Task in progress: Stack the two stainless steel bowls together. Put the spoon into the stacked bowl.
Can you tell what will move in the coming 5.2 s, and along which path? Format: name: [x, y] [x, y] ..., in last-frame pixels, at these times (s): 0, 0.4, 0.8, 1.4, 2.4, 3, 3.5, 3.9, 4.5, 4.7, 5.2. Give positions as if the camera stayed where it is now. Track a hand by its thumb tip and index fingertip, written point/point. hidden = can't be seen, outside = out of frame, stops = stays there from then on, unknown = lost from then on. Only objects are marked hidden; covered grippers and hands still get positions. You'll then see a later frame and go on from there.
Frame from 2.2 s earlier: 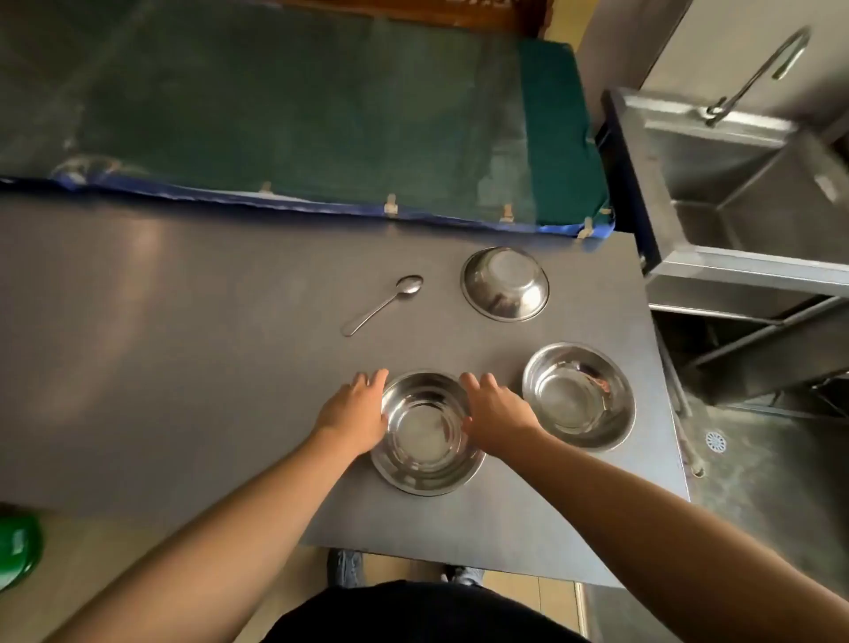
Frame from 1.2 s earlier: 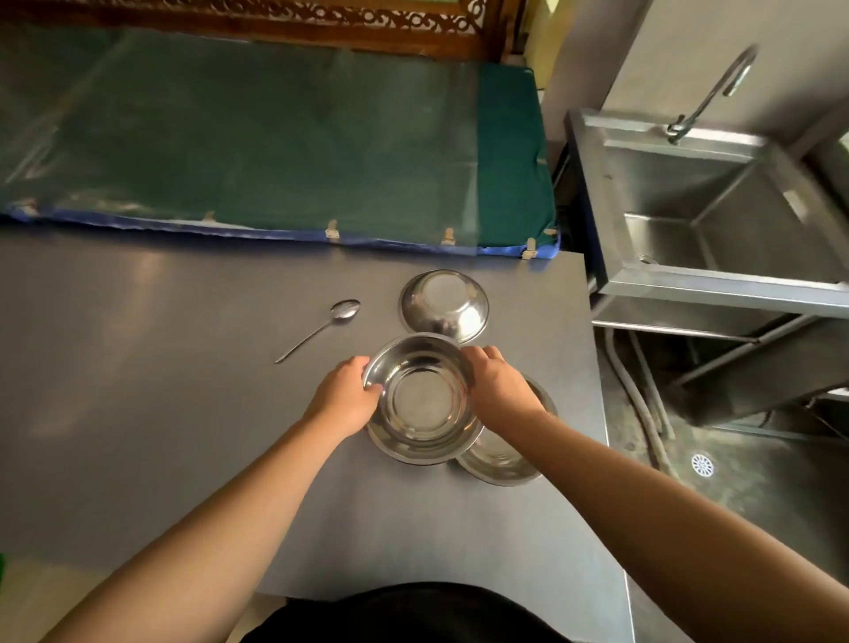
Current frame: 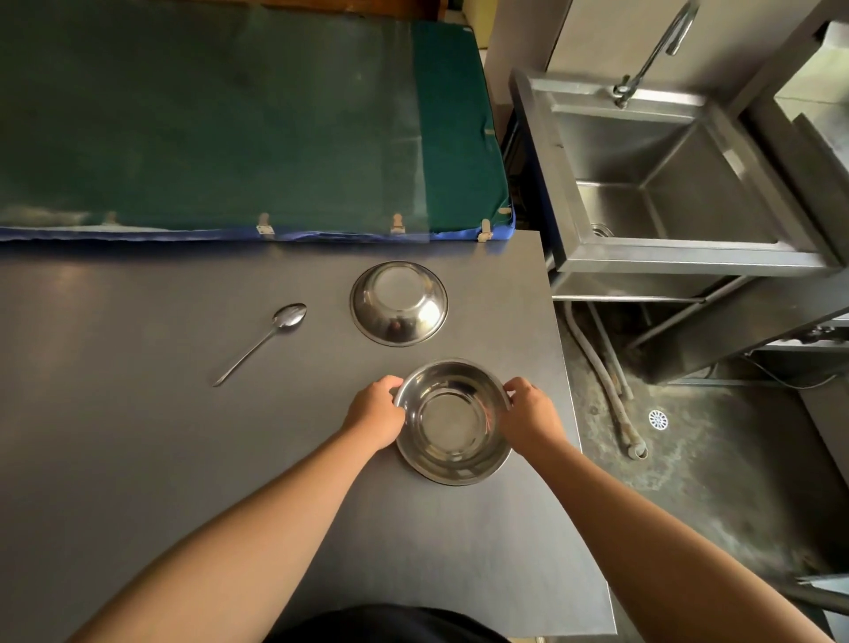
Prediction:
stainless steel bowl: [452, 420] [394, 406] [359, 403] [357, 414] [357, 414] [357, 414] [357, 414] [357, 414] hidden hidden hidden
stainless steel bowl: [399, 302] [399, 302] [399, 302] [399, 302] [397, 300] [400, 274] [378, 290] [355, 356] [350, 400] stops
left hand: [395, 409]/[404, 385] [327, 393]/[341, 369] [289, 391]/[304, 368] [338, 306]/[326, 306] [386, 294]/[353, 288] [346, 241]/[351, 267] [326, 292]/[320, 272] [297, 353]/[291, 339] [285, 408]/[285, 393] [281, 411]/[281, 390] [242, 362]/[239, 345]
right hand: [501, 404]/[506, 390] [438, 385]/[446, 375] [399, 379]/[408, 366] [416, 328]/[434, 321] [420, 296]/[429, 306] [451, 267]/[447, 283] [432, 305]/[433, 296] [414, 370]/[415, 353] [405, 403]/[403, 387] [401, 411]/[408, 384] [385, 423]/[400, 400]

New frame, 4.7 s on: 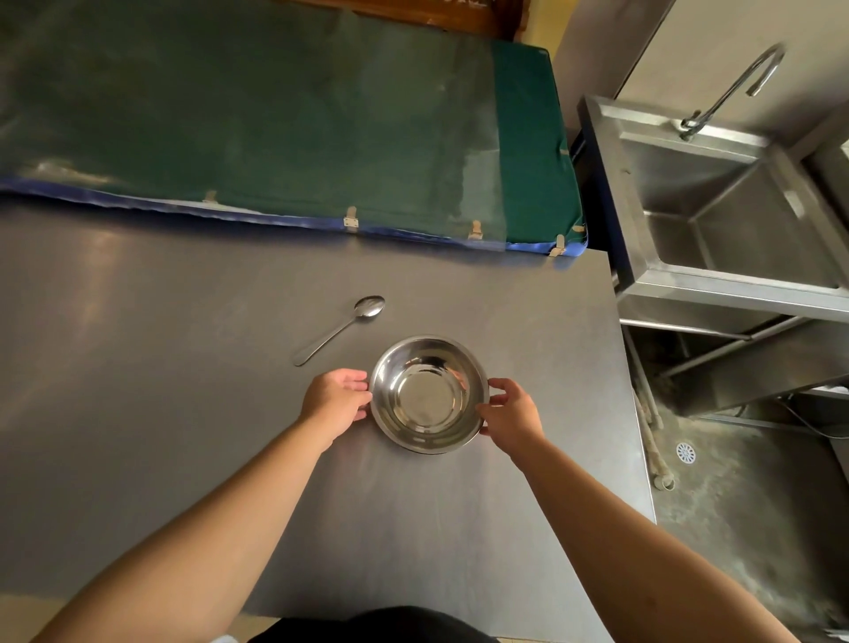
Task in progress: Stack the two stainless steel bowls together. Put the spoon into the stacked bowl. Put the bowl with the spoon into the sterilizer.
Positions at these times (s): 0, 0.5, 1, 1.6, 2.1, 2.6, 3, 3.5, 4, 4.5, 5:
stainless steel bowl: [428, 395] [422, 394] [418, 392] [418, 390] [419, 391] [419, 389] [417, 387] [426, 394] [607, 534] outside hidden
metal spoon: [342, 329] [341, 329] [347, 325] [385, 364] [386, 396] [398, 392] [391, 392] [400, 399] [557, 521] outside hidden
left hand: [366, 397]/[364, 377] [329, 346]/[324, 330] [335, 327]/[333, 329] [355, 368]/[356, 367] [373, 396]/[378, 396] [370, 355]/[377, 349] [362, 356]/[369, 365] [377, 365]/[390, 352] [534, 477]/[550, 461] outside unknown
right hand: [480, 410]/[485, 386] [463, 421]/[477, 400] [452, 421]/[467, 410] [448, 418]/[462, 411] [453, 436]/[466, 413] [457, 432]/[469, 405] [451, 435]/[469, 413] [469, 444]/[479, 421] [695, 620]/[691, 583] outside unknown

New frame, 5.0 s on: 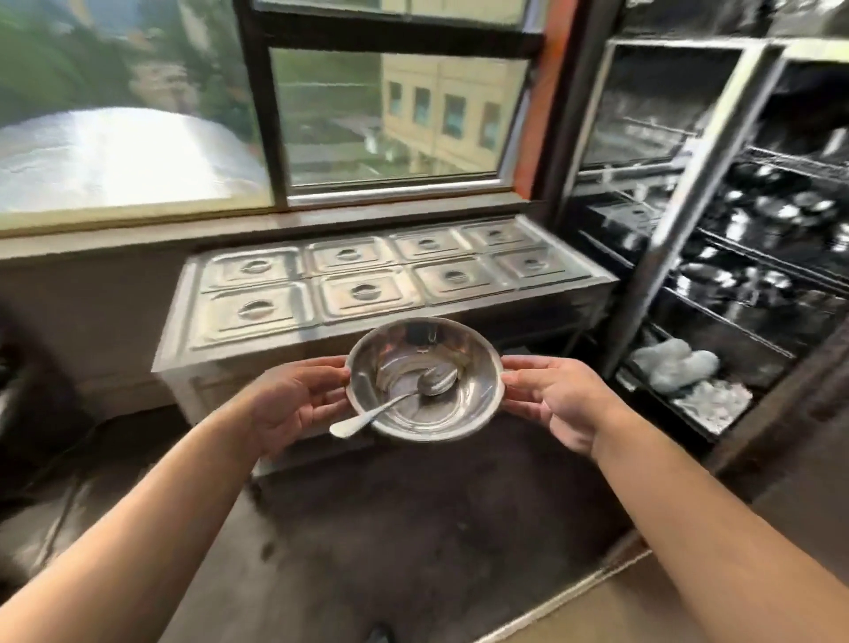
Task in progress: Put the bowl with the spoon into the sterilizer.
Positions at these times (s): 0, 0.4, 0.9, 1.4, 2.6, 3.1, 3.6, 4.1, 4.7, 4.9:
stainless steel bowl: [424, 379] [535, 304] [630, 272] [708, 236] outside outside outside stops
metal spoon: [397, 400] [504, 302] [604, 264] [687, 229] [826, 245] [845, 263] outside outside [844, 264] [839, 264]
left hand: [348, 381]/[366, 365] [475, 278]/[487, 272] [584, 243]/[594, 240] [668, 208]/[678, 212] [821, 226]/[822, 232] [841, 246]/[837, 254] [843, 249]/[842, 257] [822, 253]/[824, 254] [771, 266]/[786, 253] [768, 268]/[784, 254]
right hand: [500, 378]/[496, 367] [592, 313]/[596, 304] [687, 279]/[690, 272] [763, 236]/[767, 230] outside outside outside outside [848, 263]/[844, 257] [841, 263]/[832, 265]

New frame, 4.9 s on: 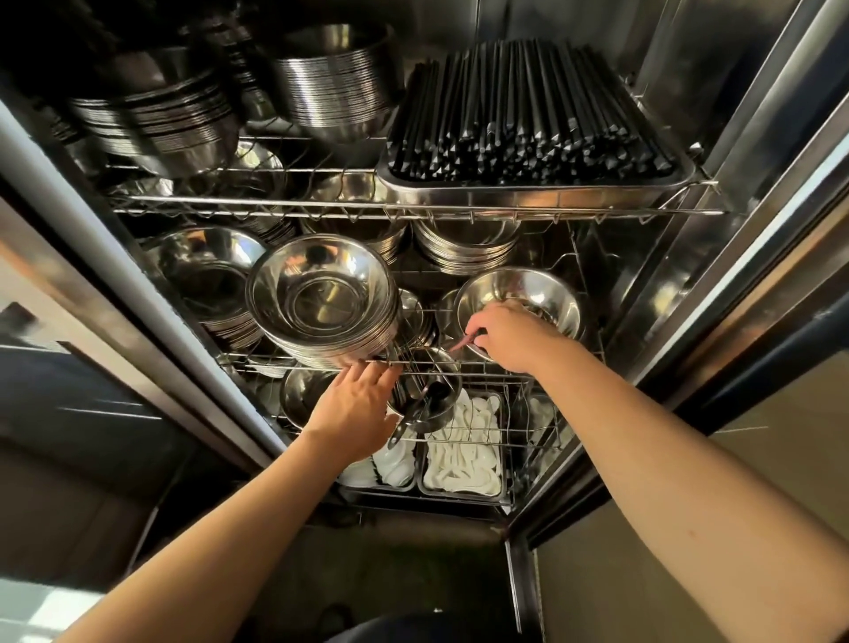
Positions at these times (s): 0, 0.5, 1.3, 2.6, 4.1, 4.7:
stainless steel bowl: [519, 310] [519, 310] [519, 310] [519, 310] [475, 323] [466, 324]
metal spoon: [475, 335] [460, 326] [429, 415] [438, 394] hidden hidden
left hand: [401, 410]/[398, 356] [391, 419]/[395, 357] [391, 427]/[397, 361] [398, 421]/[398, 362] [469, 384]/[430, 309] [461, 381]/[423, 321]
right hand: [478, 336]/[467, 338] [481, 332]/[474, 338] [454, 430]/[440, 418] [453, 422]/[446, 411] [472, 385]/[521, 308] [457, 379]/[511, 309]

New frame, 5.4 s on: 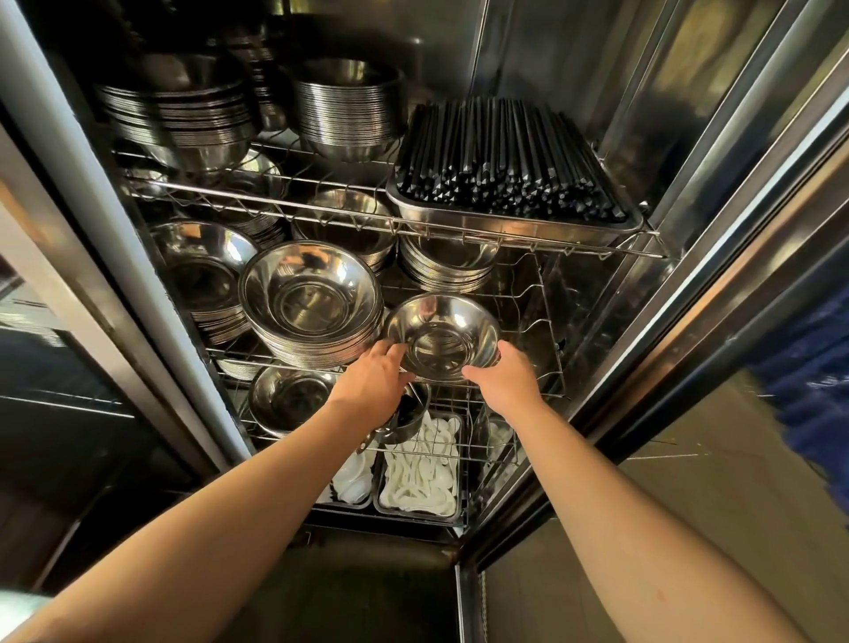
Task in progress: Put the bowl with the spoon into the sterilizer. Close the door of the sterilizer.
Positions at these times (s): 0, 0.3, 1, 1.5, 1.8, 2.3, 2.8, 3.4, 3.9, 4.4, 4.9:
glass sterilizer door with steel frame: [710, 464] [710, 464] [710, 464] outside outside outside outside [350, 542] [352, 436] [354, 319] [352, 283]
left hand: [410, 372]/[402, 345] [411, 377]/[403, 344] [356, 598]/[368, 514] unknown
right hand: [463, 368]/[478, 351] [461, 363]/[486, 344] [577, 639]/[608, 551] unknown

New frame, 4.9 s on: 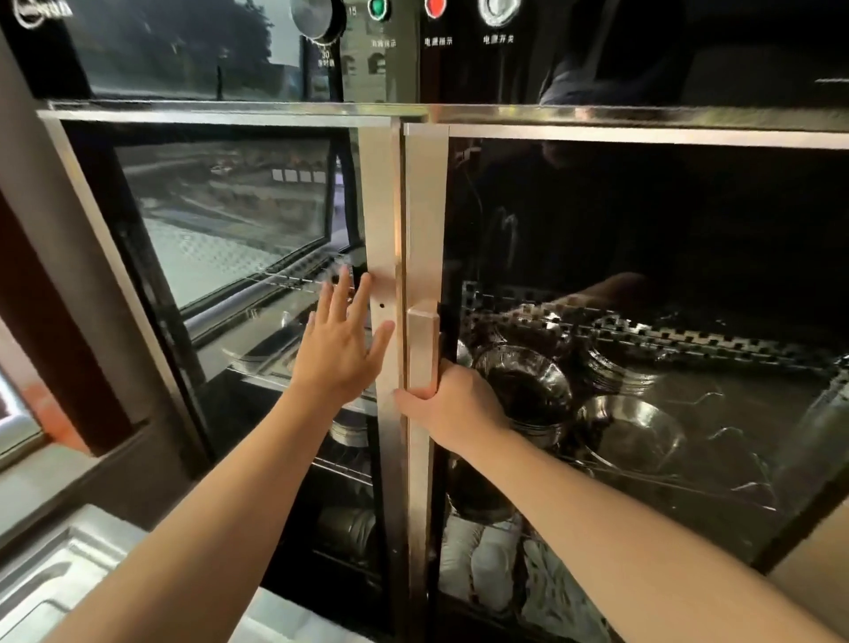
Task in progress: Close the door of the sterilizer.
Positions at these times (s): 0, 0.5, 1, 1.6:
glass sterilizer door with steel frame: [617, 378] [584, 361] [567, 341] [608, 395]
left hand: [390, 320]/[364, 273] [394, 329]/[363, 282] [391, 328]/[363, 284] [380, 344]/[364, 292]
right hand: [394, 389]/[411, 395] [404, 382]/[410, 382] [408, 370]/[416, 356] [391, 380]/[407, 384]

